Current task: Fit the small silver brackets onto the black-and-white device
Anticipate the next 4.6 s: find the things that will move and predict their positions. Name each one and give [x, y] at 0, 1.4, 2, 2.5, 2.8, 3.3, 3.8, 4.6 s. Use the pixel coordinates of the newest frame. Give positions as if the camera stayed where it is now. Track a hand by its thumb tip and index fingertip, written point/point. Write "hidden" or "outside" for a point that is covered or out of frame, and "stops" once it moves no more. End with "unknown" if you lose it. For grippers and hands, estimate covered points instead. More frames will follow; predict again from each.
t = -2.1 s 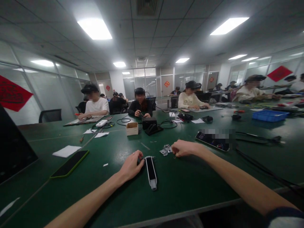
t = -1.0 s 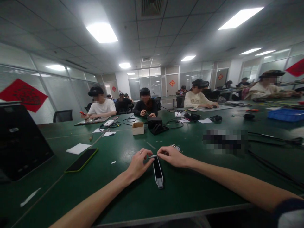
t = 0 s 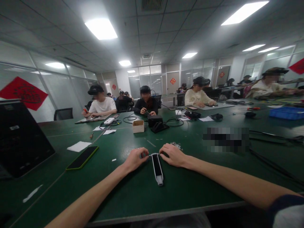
right hand: [161, 154]/[160, 154] [161, 154]/[161, 155] [161, 154]/[160, 155] [161, 153]/[160, 153] [175, 136]/[174, 137] [181, 143]/[180, 144] [175, 141]/[174, 141] [162, 155]/[160, 154]

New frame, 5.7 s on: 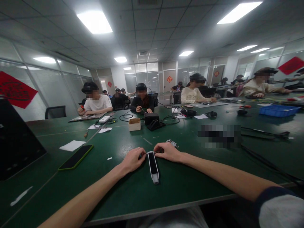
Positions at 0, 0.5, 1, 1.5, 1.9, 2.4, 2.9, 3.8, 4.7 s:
flat silver metal bracket cluster: [172, 144] [172, 144] [172, 144] [172, 144] [167, 147] [176, 134] hidden hidden [176, 138]
right hand: [155, 156]/[154, 152] [168, 143]/[168, 140] [166, 145]/[168, 143] [165, 145]/[168, 143] [166, 146]/[165, 144] [177, 132]/[174, 131] [174, 137]/[172, 136] [171, 140]/[172, 141] [157, 150]/[156, 152]

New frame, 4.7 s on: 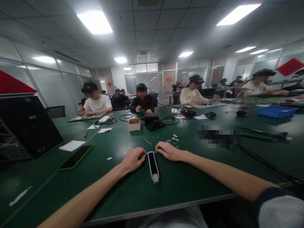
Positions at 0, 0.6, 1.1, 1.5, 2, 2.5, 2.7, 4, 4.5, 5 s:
right hand: [157, 150]/[156, 152] [158, 151]/[156, 152] [157, 154]/[156, 153] [161, 145]/[160, 144] [176, 143]/[177, 144] [159, 148]/[160, 148] [153, 153]/[154, 153] [159, 152]/[158, 151] stops

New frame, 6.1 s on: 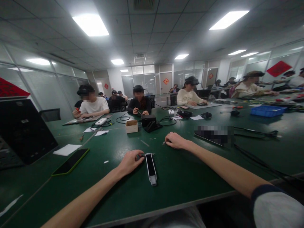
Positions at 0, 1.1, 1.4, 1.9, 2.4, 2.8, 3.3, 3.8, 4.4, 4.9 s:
right hand: [167, 143]/[167, 143] [166, 142]/[167, 144] [167, 143]/[169, 145] [156, 155]/[155, 153] [155, 156]/[153, 155] [154, 156]/[152, 155] [153, 157]/[152, 154] [153, 156]/[152, 155] [154, 156]/[153, 155] [173, 143]/[172, 144]

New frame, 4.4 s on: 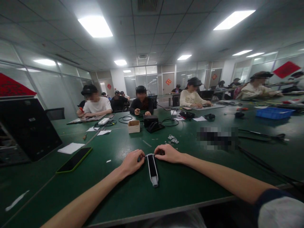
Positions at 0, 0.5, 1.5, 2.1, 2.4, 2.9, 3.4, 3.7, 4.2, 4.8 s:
left hand: [143, 158]/[145, 158] [144, 158]/[144, 158] [145, 156]/[146, 153] [149, 155]/[149, 154] [145, 155]/[145, 154] [145, 158]/[145, 157] [147, 157]/[148, 156] [147, 158]/[147, 155] [147, 159]/[146, 155] [146, 155]/[146, 151]
right hand: [156, 156]/[155, 154] [175, 143]/[174, 144] [164, 145]/[165, 145] [150, 153]/[149, 155] [157, 150]/[157, 151] [157, 154]/[157, 155] [157, 153]/[158, 155] [167, 141]/[168, 143] [171, 144]/[172, 145] [162, 145]/[162, 147]

